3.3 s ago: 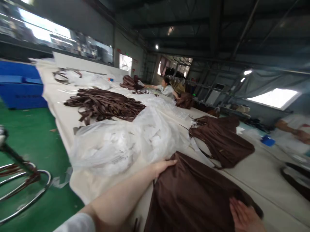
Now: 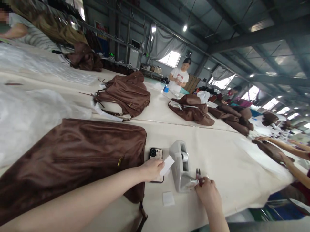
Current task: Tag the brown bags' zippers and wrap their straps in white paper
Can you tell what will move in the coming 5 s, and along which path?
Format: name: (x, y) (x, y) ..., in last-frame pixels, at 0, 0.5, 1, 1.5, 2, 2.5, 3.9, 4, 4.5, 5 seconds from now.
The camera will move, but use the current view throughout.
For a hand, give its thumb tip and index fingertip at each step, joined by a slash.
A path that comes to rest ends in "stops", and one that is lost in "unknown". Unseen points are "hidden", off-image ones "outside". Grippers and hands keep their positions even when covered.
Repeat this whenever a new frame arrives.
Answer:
small white paper tag: (114, 162) (145, 172) (143, 178) (142, 185) (141, 185) (141, 186) (140, 190) (140, 190) (139, 193) (137, 193)
red-handled scissors: (199, 177) (186, 196) (161, 205) (156, 205) (157, 206) (156, 206) (154, 206) (153, 206) (175, 201) (204, 180)
right hand: (201, 179)/(204, 178) (186, 184)/(182, 182) (157, 194)/(155, 210) (153, 192)/(150, 208) (152, 193)/(149, 209) (153, 192)/(150, 209) (149, 190)/(146, 208) (149, 190)/(146, 208) (174, 188)/(169, 196) (206, 162)/(207, 163)

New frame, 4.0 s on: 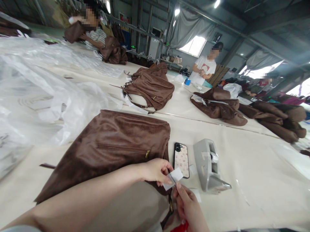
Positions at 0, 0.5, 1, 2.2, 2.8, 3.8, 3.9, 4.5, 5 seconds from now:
small white paper tag: (170, 181) (169, 184) (168, 184) (135, 159) (132, 160) (135, 159) (135, 158) (136, 160) (134, 155)
red-handled scissors: (180, 197) (204, 200) (233, 185) stops
white paper offcut: hidden (175, 179) (176, 180) (187, 168) stops
left hand: (176, 188)/(174, 176) (175, 188)/(173, 176) (176, 185)/(171, 179) (140, 153)/(138, 155) (137, 152)/(133, 154) (135, 158)/(135, 160) (135, 157)/(135, 160) (138, 155)/(138, 157) (134, 155)/(136, 155)
right hand: (178, 183)/(174, 198) (207, 188)/(199, 193) (242, 167)/(242, 169) (187, 177)/(182, 174) (148, 161)/(146, 160) (141, 161)/(139, 165) (140, 162)/(139, 165) (138, 162)/(136, 167) (137, 158)/(137, 161)

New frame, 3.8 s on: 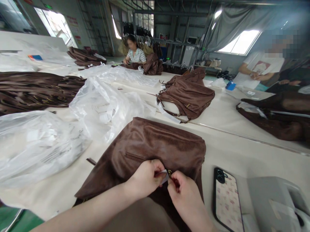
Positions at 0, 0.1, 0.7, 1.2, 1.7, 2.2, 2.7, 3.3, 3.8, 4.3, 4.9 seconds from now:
small white paper tag: (165, 176) (165, 175) (166, 178) (164, 170) (164, 171) (164, 168) (164, 171) stops
left hand: (165, 174)/(165, 178) (165, 174)/(165, 177) (168, 172)/(168, 175) (165, 171)/(166, 171) (165, 174)/(167, 173) (163, 170)/(165, 170) (161, 171)/(167, 167) (161, 169)/(164, 172) (163, 170)/(163, 178) (166, 173)/(164, 177) (165, 173)/(165, 176)
right hand: (171, 181)/(169, 185) (170, 181)/(169, 186) (168, 181)/(165, 186) (167, 175)/(166, 179) (171, 169)/(167, 173) (166, 171)/(165, 181) (168, 170)/(166, 176) (166, 171)/(165, 177) outside/(285, 216) outside outside

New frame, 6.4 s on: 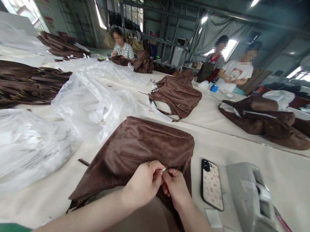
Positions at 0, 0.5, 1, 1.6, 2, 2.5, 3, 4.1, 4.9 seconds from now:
brown leather bag: (144, 150) (144, 150) (144, 150) (144, 150) (144, 150) (151, 151) (151, 147) (152, 148) (149, 153)
small white paper tag: (164, 169) (163, 170) (165, 168) (164, 178) (163, 173) (167, 174) (171, 162) hidden hidden
left hand: (162, 171)/(165, 176) (160, 173)/(163, 164) (159, 171)/(164, 174) (159, 168)/(162, 170) (159, 162)/(163, 165) (162, 165)/(161, 161) (163, 159)/(162, 160) (165, 153)/(169, 151) (140, 164)/(145, 133)
right hand: (159, 169)/(160, 181) (169, 171)/(170, 179) (165, 171)/(166, 181) (163, 170)/(165, 181) (163, 176)/(160, 179) (166, 173)/(163, 177) (170, 161)/(169, 166) (170, 165)/(168, 168) (164, 163)/(160, 162)

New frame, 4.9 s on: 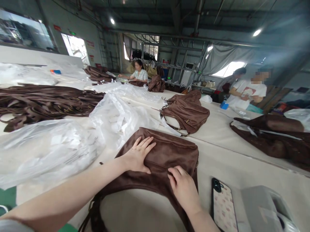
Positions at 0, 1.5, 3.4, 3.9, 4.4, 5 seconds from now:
brown leather bag: (160, 161) (159, 163) hidden (174, 157) stops
long white paper sleeve: hidden hidden (115, 118) (115, 153) (89, 200) outside
left hand: (150, 173)/(156, 144) (119, 163)/(118, 160) (121, 120)/(120, 120) (114, 144)/(112, 159) (92, 169)/(95, 185) (121, 216)/(116, 227)
right hand: (172, 175)/(168, 173) (157, 209)/(157, 181) unknown

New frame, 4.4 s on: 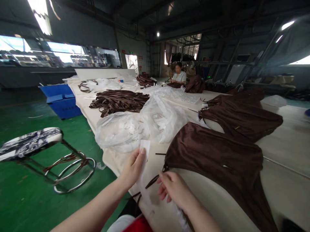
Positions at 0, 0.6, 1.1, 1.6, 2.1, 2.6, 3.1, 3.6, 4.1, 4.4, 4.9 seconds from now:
long white paper sleeve: (143, 171) (144, 212) (134, 187) (134, 186) (136, 185) (138, 189) (132, 186) (131, 190) (115, 205) (118, 197) (129, 189)
left hand: (146, 149)/(146, 162) (167, 194)/(161, 201) (153, 175)/(147, 177) (151, 179)/(145, 180) (152, 181)/(146, 183) (158, 177)/(153, 181) (158, 175)/(146, 182) (157, 180)/(142, 183) (150, 184)/(140, 191) (148, 176)/(144, 184) (157, 172)/(154, 178)
right hand: (158, 173)/(159, 184) (165, 172)/(166, 177) (175, 160)/(173, 160) unknown

